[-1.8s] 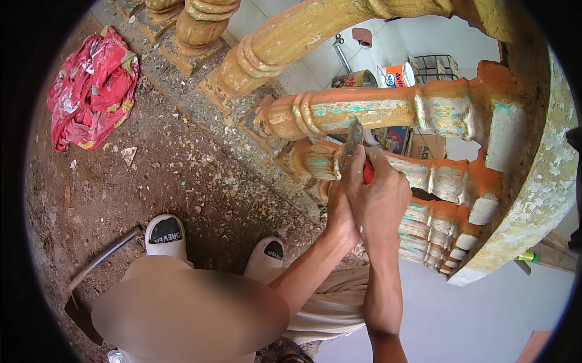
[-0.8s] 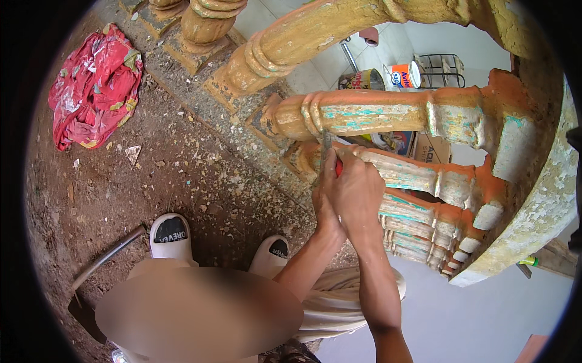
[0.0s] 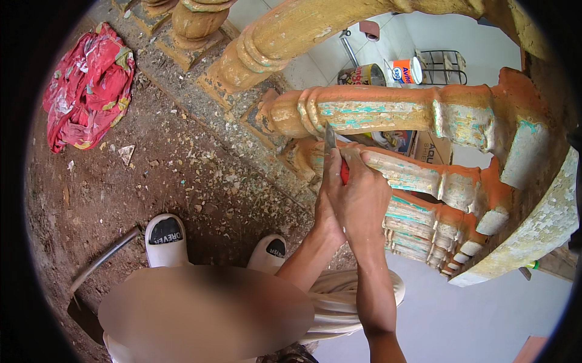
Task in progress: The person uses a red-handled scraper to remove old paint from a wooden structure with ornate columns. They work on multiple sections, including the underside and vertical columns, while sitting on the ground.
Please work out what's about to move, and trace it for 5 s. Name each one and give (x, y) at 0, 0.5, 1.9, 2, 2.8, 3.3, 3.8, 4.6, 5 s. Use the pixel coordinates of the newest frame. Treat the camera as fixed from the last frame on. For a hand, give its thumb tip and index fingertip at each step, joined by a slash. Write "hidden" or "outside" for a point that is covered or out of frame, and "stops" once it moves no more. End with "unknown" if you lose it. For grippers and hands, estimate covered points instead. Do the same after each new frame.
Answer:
red-handled paint scraper: (336, 154) (332, 152) (341, 142) (340, 140) (353, 131) (340, 136) (327, 127) (364, 140) (379, 149)
left hand: (332, 156)/(357, 153) (331, 159)/(357, 157) (347, 189)/(331, 136) (346, 192)/(331, 133) (355, 189)/(338, 131) (342, 188)/(329, 131) (334, 183)/(319, 127) (367, 202)/(356, 136) (368, 206)/(363, 138)
right hand: (339, 156)/(345, 159) (336, 155)/(344, 156) (325, 145)/(333, 143) (326, 142)/(333, 140) (345, 129)/(350, 130) (336, 136)/(341, 138) (325, 130)/(330, 133) (371, 154)/(372, 158) (372, 148)/(372, 153)

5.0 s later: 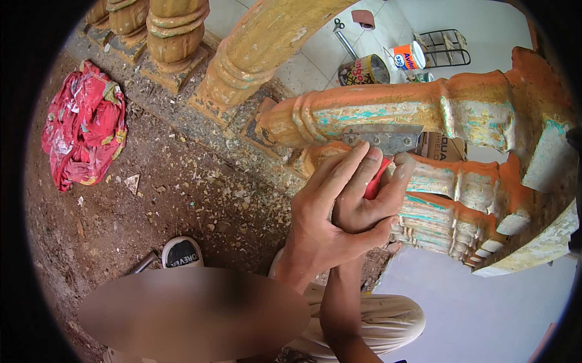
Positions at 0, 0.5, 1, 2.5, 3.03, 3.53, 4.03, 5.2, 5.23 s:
red-handled paint scraper: (385, 155) (375, 157) (370, 154) (394, 150) (375, 149) (378, 153) (374, 149) (325, 163) (329, 162)
left hand: (379, 219)/(365, 147) (380, 218)/(364, 153) (376, 212)/(358, 153) (402, 214)/(371, 152) (399, 207)/(367, 151) (396, 208)/(362, 156) (384, 203)/(348, 152) (344, 193)/(315, 160) (349, 197)/(321, 162)
right hand: (377, 154)/(379, 160) (374, 158)/(375, 163) (361, 164)/(365, 168) (377, 156)/(381, 156) (373, 157)/(378, 161) (369, 157)/(374, 164) (353, 163)/(356, 168) (301, 178)/(307, 180) (302, 178)/(309, 181)

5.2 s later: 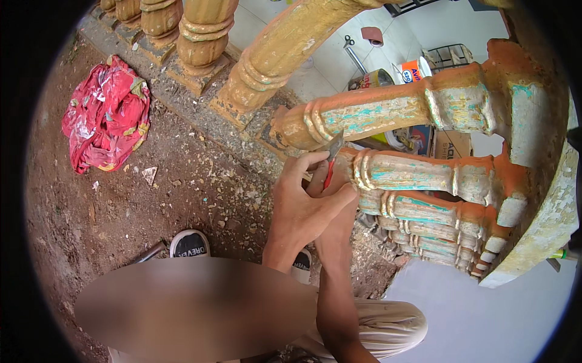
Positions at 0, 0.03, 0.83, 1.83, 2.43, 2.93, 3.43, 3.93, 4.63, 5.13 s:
red-handled paint scraper: (332, 160) (335, 159) (357, 157) (244, 172) (292, 158) (307, 180) (427, 124) (446, 130) (441, 143) (452, 162)
left hand: (348, 186)/(323, 157) (353, 190)/(328, 160) (378, 174)/(355, 168) outside (505, 328)/(505, 331) (453, 320)/(459, 295) (419, 336)/(424, 314) (388, 311)/(402, 285) (382, 306)/(396, 279) (410, 254)/(456, 228)
right hand: (310, 173)/(315, 176) (311, 173)/(317, 176) (348, 179)/(358, 187) (244, 180)/(254, 187) (301, 150)/(286, 160) (319, 172)/(303, 173) (429, 126)/(417, 139) (449, 133)/(442, 132) (452, 135)/(437, 137) (462, 147)/(446, 164)

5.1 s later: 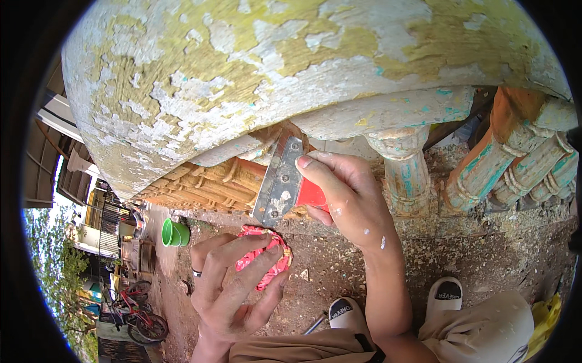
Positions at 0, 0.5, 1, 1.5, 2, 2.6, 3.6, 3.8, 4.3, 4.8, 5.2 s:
red-handled paint scraper: (296, 188) (293, 179) (292, 183) (283, 174) (285, 173) (287, 172) (304, 168) (299, 165) (300, 164) (295, 165) (293, 170)
left hand: (281, 277)/(279, 250) (263, 224)/(268, 200) (265, 231)/(269, 204) (247, 213)/(252, 182) (245, 213)/(252, 185) (252, 220)/(262, 193) (274, 210)/(285, 190) (270, 209)/(278, 187) (273, 213)/(289, 192) (265, 215)/(273, 198) (266, 217)/(270, 201)
right hand: (301, 159)/(303, 190) (295, 172)/(292, 170) (314, 166)/(304, 162) (297, 156)/(296, 154) (308, 154)/(304, 164) (310, 158)/(303, 156) (327, 145)/(316, 154) (330, 141)/(315, 151) (327, 140)/(304, 141) (323, 144)/(300, 143) (327, 146)/(298, 145)

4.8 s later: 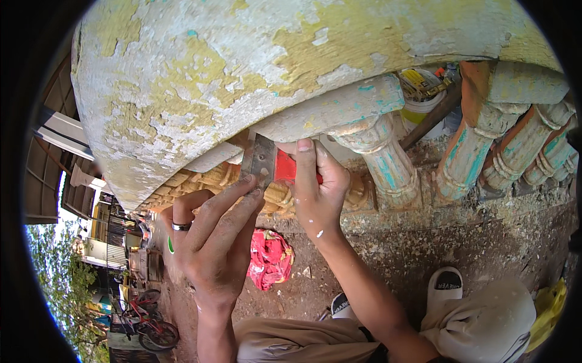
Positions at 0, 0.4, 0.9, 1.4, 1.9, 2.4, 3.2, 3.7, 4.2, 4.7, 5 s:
red-handled paint scraper: (276, 165) (274, 170) (271, 169) (295, 194) (272, 201) (279, 193) (288, 212) (298, 204) (297, 205) (297, 204) (290, 194)
left hand: (253, 211)/(256, 195) (253, 213)/(254, 197) (250, 213)/(253, 198) (274, 243)/(279, 227) (242, 221)/(224, 206) (202, 207)/(218, 195) (287, 216)/(301, 230) (292, 205)/(312, 203) (293, 207)/(315, 217) (295, 206)/(313, 214) (281, 200)/(304, 207)
right hand: (300, 145)/(282, 145) (303, 147)/(280, 147) (293, 144)/(282, 154) (304, 177)/(296, 167) (277, 199)/(275, 177) (283, 198)/(281, 176) (293, 208)/(290, 209) (302, 195)/(304, 202) (299, 198)/(301, 203) (298, 194)/(298, 197) (292, 193)/(294, 194)

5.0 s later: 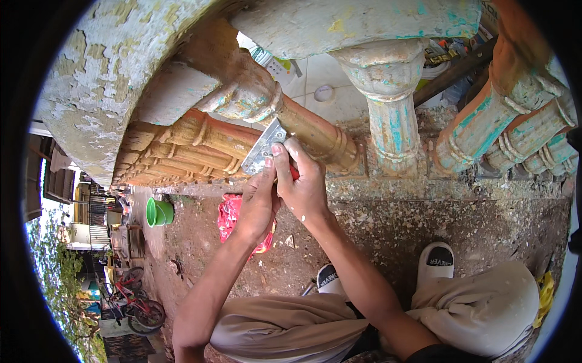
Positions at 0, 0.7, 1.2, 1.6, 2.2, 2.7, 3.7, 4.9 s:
red-handled paint scraper: (275, 154) (273, 161) (282, 165) (280, 151) (281, 149) (294, 155) (284, 141) (289, 165)
left hand: (265, 161)/(291, 169) (269, 170)/(288, 186) (276, 173)/(295, 179) (273, 158)/(292, 163) (267, 146)/(284, 156) (284, 152)/(296, 159) (272, 145)/(286, 153) (280, 157)/(291, 169)
right hand: (277, 152)/(280, 154) (275, 155)/(273, 161) (284, 161)/(287, 158) (280, 158)/(287, 154) (283, 161)/(286, 153) (294, 166)/(298, 162) (285, 158)/(291, 157) (289, 167)/(293, 169)

